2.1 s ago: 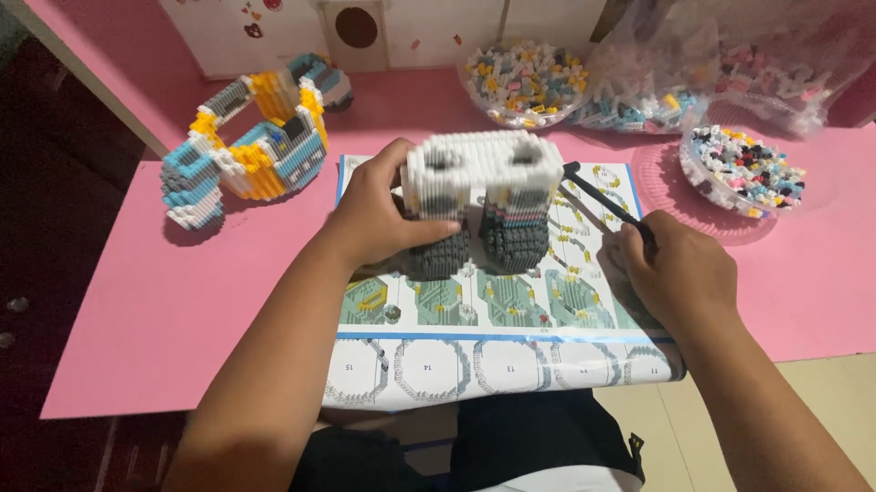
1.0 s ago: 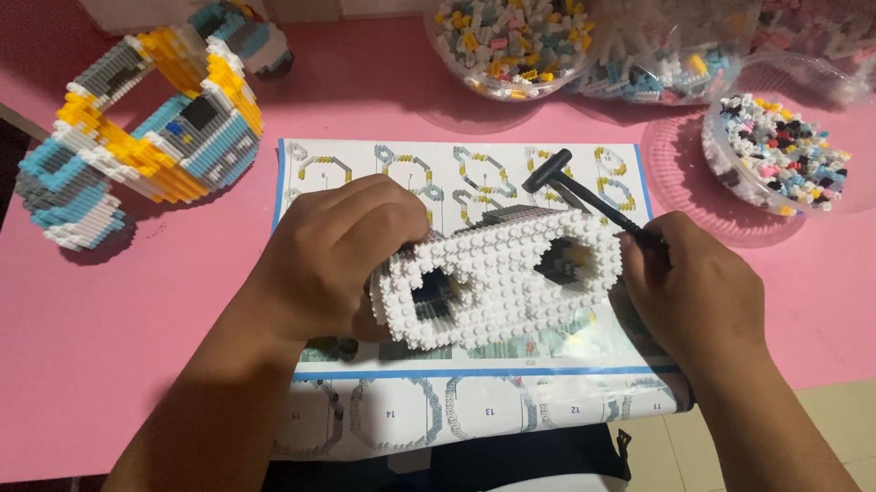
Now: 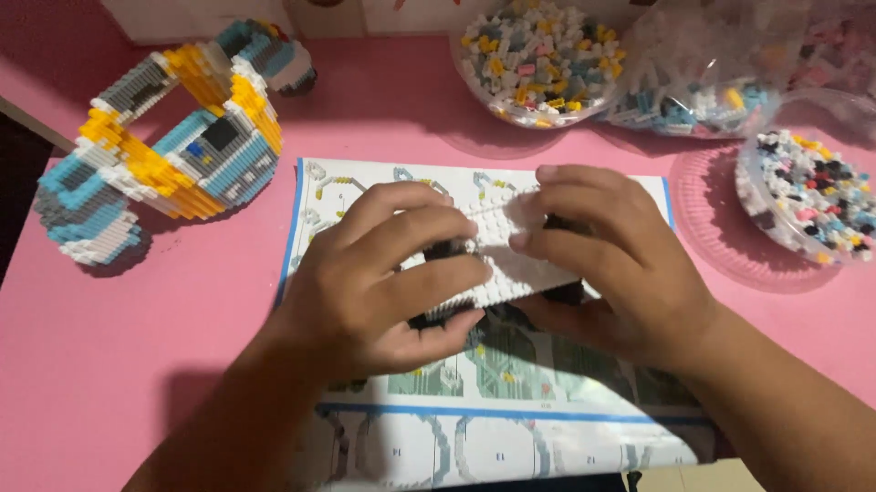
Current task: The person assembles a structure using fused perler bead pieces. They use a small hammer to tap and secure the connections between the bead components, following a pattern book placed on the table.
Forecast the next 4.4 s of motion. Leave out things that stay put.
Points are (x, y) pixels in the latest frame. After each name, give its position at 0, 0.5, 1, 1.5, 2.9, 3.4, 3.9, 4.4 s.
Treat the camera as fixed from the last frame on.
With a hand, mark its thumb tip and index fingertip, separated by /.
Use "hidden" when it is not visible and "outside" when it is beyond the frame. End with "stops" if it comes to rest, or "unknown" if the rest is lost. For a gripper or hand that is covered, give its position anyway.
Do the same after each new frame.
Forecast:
white bead plate with two holes: (495, 253) (492, 243) (485, 241) (483, 243) (489, 199) (496, 184) (492, 241) (502, 296)
striped bead leg with gray foot: (438, 307) (449, 258) (445, 258) (445, 255) (442, 294) (446, 277) (449, 326) (437, 343)
striped bead leg with gray foot: (558, 284) hidden hidden hidden (547, 275) (550, 264) (542, 297) (501, 234)
left hand: (484, 291)/(477, 272) (484, 298)/(479, 266) (480, 288)/(468, 270) (476, 276)/(465, 272) (463, 225)/(449, 202) (416, 184)/(451, 186) (440, 299)/(456, 261) (459, 246)/(467, 221)
right hand: (515, 299)/(524, 238) (498, 277)/(500, 270) (500, 278)/(493, 270) (501, 270)/(501, 273) (530, 247)/(545, 171) (555, 200)/(538, 160) (566, 261)/(562, 232) (557, 236)/(548, 178)

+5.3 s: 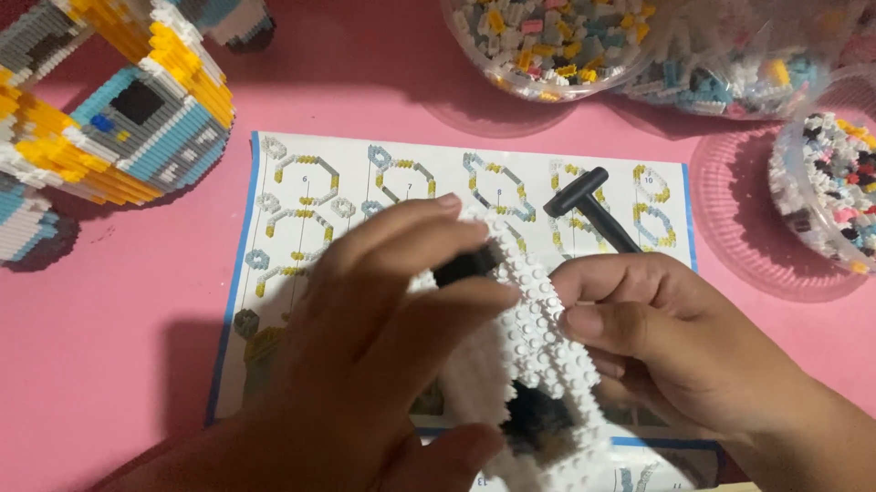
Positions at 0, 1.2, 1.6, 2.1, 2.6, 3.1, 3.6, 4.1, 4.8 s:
small black hammer: (608, 228) (608, 228) (643, 192) outside (849, 481) (596, 386) (612, 405) (688, 423) (727, 258)
white bead plate with two holes: (513, 342) (466, 356) (464, 352) (461, 369) (461, 371) (457, 372) (457, 371) (456, 372) (464, 324)
striped bead leg with gray foot: hidden (366, 400) (379, 396) (392, 418) (394, 416) (391, 415) (393, 417) (391, 420) (409, 392)
striped bead leg with gray foot: hidden (477, 263) (462, 263) (453, 272) (441, 275) (439, 273) (445, 271) (441, 270) (423, 255)
left hand: (494, 447)/(506, 294) (403, 314)/(489, 267) (403, 332)/(492, 255) (395, 359)/(485, 251) (398, 341)/(480, 289) (418, 336)/(483, 238) (408, 349)/(492, 244) (409, 344)/(487, 243) (406, 330)/(448, 221)
right hand: (568, 318)/(571, 334) (649, 305)/(669, 250) (688, 262)/(697, 258) outside/(819, 449) outside/(781, 478) (704, 460)/(670, 416) (720, 486)/(690, 434) (782, 487)/(722, 459) (776, 342)/(735, 362)

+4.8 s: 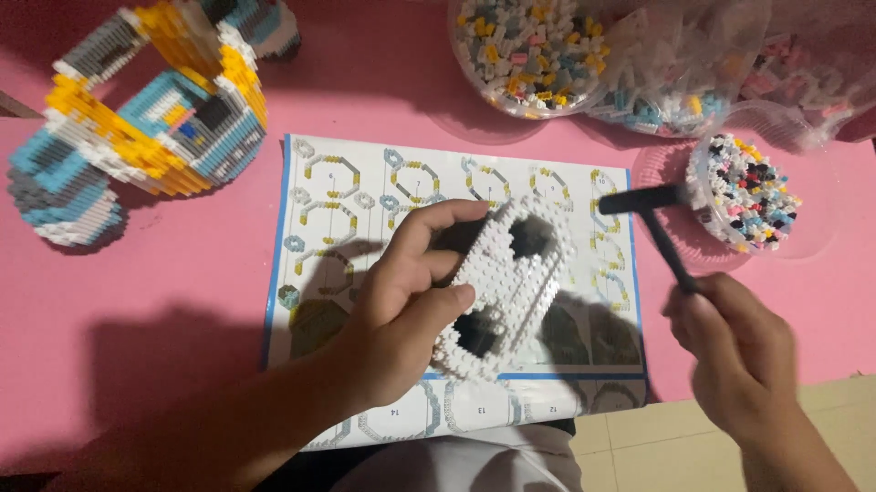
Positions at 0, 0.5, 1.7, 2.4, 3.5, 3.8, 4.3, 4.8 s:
small black hammer: (664, 242) (602, 249) (648, 276) (648, 276) (648, 276) (648, 276) (583, 244) (538, 254)
white bead plate with two holes: (502, 286) (498, 278) (524, 203) (481, 213) (523, 204) (491, 275) (453, 233) (438, 196)
striped bead leg with gray foot: (465, 332) (462, 325) (465, 292) (428, 300) (478, 296) (460, 206) (405, 201) (379, 174)
striped bead leg with gray foot: (472, 239) (469, 232) (573, 286) (528, 287) (451, 136) (510, 179) (492, 155) (479, 128)
left hand: (464, 291)/(487, 215) (450, 259)/(472, 212) (492, 290)/(476, 196) (470, 245)/(459, 228) (517, 381)/(360, 142) (439, 237)/(415, 143) (403, 234)/(381, 168) (388, 241)/(388, 168)
right hand: (692, 298)/(667, 313) (603, 263)/(634, 235) (592, 248)/(541, 224) (534, 246)/(502, 203) (545, 252)/(492, 287) (513, 293)/(478, 307) (571, 260)/(622, 242) (604, 269)/(600, 281)

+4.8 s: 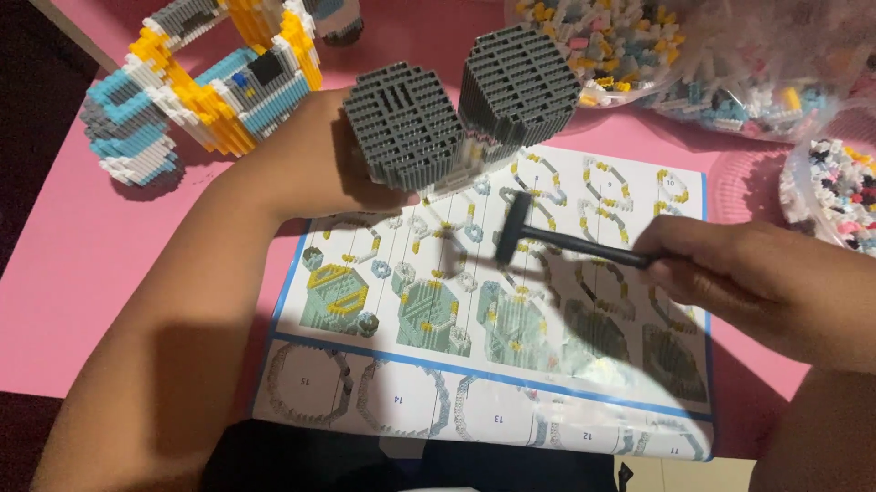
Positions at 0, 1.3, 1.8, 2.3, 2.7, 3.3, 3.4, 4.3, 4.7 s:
small black hammer: (578, 246) (525, 204) (518, 203) (512, 203) (499, 179) (494, 194) (502, 183) (499, 200) (544, 195)
white bead plate with two holes: (468, 167) (479, 171) (479, 171) (489, 157) (470, 166) (485, 156) (483, 155) (491, 155) (483, 144)
striped bead leg with gray foot: (517, 93) (523, 90) (520, 89) (521, 88) (494, 90) (508, 90) (513, 88) (527, 88) (519, 80)
left hand: (409, 207)/(419, 133) (428, 226)/(437, 117) (427, 225)/(438, 123) (429, 220)/(441, 129) (425, 219)/(426, 141) (424, 221)/(424, 160) (424, 222)/(430, 147) (428, 219)/(440, 110) (420, 194)/(423, 115)
right hand: (659, 272)/(654, 290) (555, 260)/(570, 246) (544, 251)/(567, 245) (535, 252)/(561, 249) (522, 253)/(539, 232) (519, 260)/(516, 192) (538, 263)/(530, 187) (531, 258)/(520, 198) (590, 234)/(578, 222)

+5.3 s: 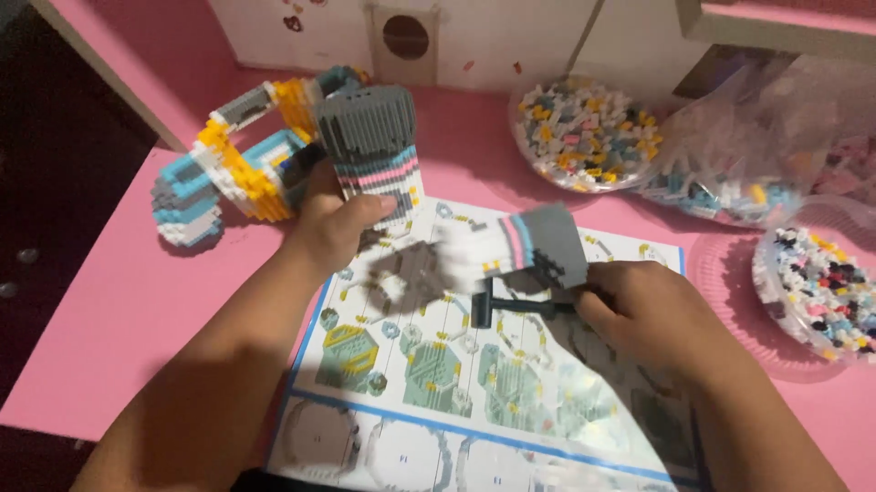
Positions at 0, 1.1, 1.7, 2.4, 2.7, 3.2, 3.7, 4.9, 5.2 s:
small black hammer: (537, 306) (571, 309) stops
white bead plate with two holes: (454, 257) (476, 216) (559, 219) (509, 224) (496, 228) (494, 285) (486, 285) (492, 306) (294, 170)
striped bead leg with gray foot: (374, 157) (430, 182) (445, 201) (446, 193) stops
striped bead leg with gray foot: (523, 246) (535, 243) (660, 251) (635, 292) (636, 283) (635, 291) (709, 224) (671, 212) (618, 224)
left hand: (389, 195)/(399, 175) (441, 216)/(428, 164) (453, 254)/(436, 168) (532, 330)/(531, 256) (524, 325)/(523, 258) (525, 328)/(536, 291) (498, 339)/(544, 252) (491, 366)/(521, 231) (312, 262)/(332, 117)
right hand: (591, 299)/(600, 308) (533, 280)/(569, 208) (661, 281)/(771, 177) (645, 340)/(736, 215) (626, 334)/(601, 217) (578, 335)/(568, 345) (651, 278)/(641, 246) (632, 236)/(643, 205) (586, 268)/(617, 195)

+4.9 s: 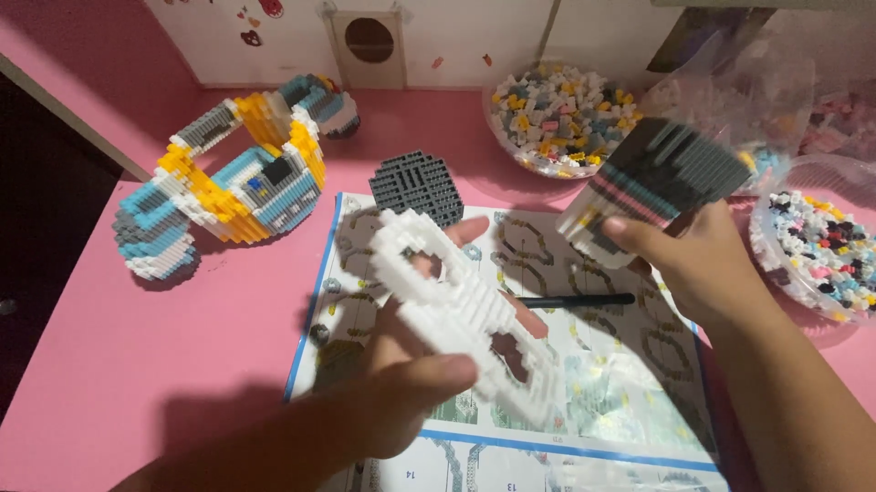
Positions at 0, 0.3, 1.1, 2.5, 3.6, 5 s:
small black hammer: (558, 301) (558, 301) (558, 301) (613, 306) outside (765, 299)
white bead plate with two holes: (463, 312) (233, 191) (411, 347) (392, 346) stops
striped bead leg with gray foot: (646, 191) (596, 211) (616, 205) (590, 390) (577, 304) (573, 307)
left hand: (469, 376)/(492, 228) (263, 289)/(275, 132) (415, 397)/(389, 316) (631, 475)/(579, 330) (591, 336)/(544, 273) (586, 340)/(551, 273)
right hand: (609, 220)/(617, 187) (567, 258)/(590, 181) (618, 218)/(627, 190) (646, 323)/(662, 331) outside (819, 418)/(794, 408)

